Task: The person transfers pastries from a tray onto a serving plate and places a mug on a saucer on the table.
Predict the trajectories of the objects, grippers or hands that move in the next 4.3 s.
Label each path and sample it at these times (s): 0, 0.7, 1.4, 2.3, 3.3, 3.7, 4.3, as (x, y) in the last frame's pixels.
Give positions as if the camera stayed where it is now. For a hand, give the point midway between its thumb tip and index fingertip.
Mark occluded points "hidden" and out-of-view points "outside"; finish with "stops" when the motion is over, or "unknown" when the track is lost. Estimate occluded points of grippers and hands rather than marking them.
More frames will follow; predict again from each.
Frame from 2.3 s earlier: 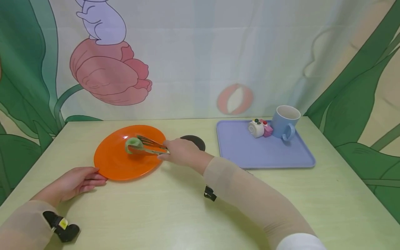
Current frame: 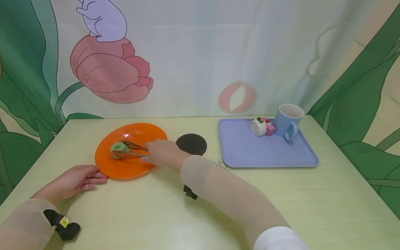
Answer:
metal serving tongs: (137, 150) (136, 150) (137, 151) (137, 152) (140, 152) (141, 153) (147, 154)
right hand: (150, 155) (149, 156) (149, 156) (151, 158) (154, 158) (154, 158) (160, 158)

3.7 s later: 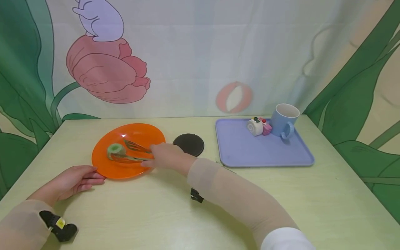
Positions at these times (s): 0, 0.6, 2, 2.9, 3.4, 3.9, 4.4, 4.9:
metal serving tongs: (139, 153) (145, 154) (152, 155) (158, 154) (161, 154) (164, 155) (169, 153) (172, 152)
right hand: (152, 158) (158, 158) (165, 159) (170, 158) (173, 159) (176, 158) (180, 158) (184, 157)

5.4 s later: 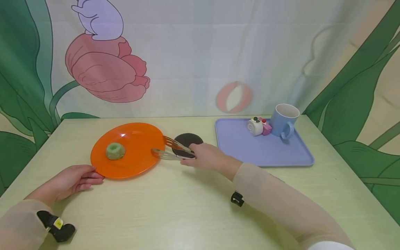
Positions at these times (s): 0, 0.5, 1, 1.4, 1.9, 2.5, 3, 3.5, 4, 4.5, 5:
metal serving tongs: (178, 151) (183, 149) (189, 148) (193, 147) (197, 147) (203, 146) (207, 146) (210, 146) (216, 147) (222, 147) (228, 147)
right hand: (188, 155) (192, 153) (197, 152) (200, 151) (204, 152) (209, 154) (213, 155) (216, 154) (220, 154) (225, 154) (232, 153)

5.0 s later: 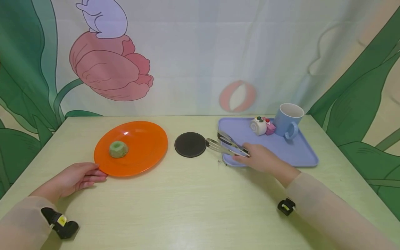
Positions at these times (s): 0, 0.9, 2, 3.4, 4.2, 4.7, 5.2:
metal serving tongs: (231, 147) (242, 145) (248, 145) (259, 145) (265, 146) (267, 146) (271, 145)
right hand: (235, 153) (244, 152) (249, 152) (258, 151) (264, 152) (266, 150) (269, 149)

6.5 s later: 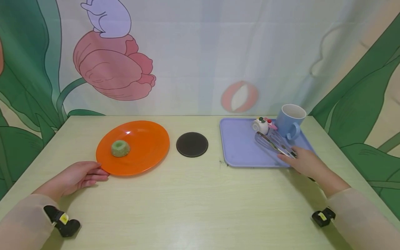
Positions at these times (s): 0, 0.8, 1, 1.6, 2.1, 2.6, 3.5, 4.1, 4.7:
metal serving tongs: (279, 145) (278, 143) (278, 143) (277, 143) (276, 142) (275, 141) (272, 139) (270, 137) (268, 135)
right hand: (276, 152) (275, 150) (276, 148) (274, 146) (273, 145) (273, 145) (271, 143) (269, 143) (267, 141)

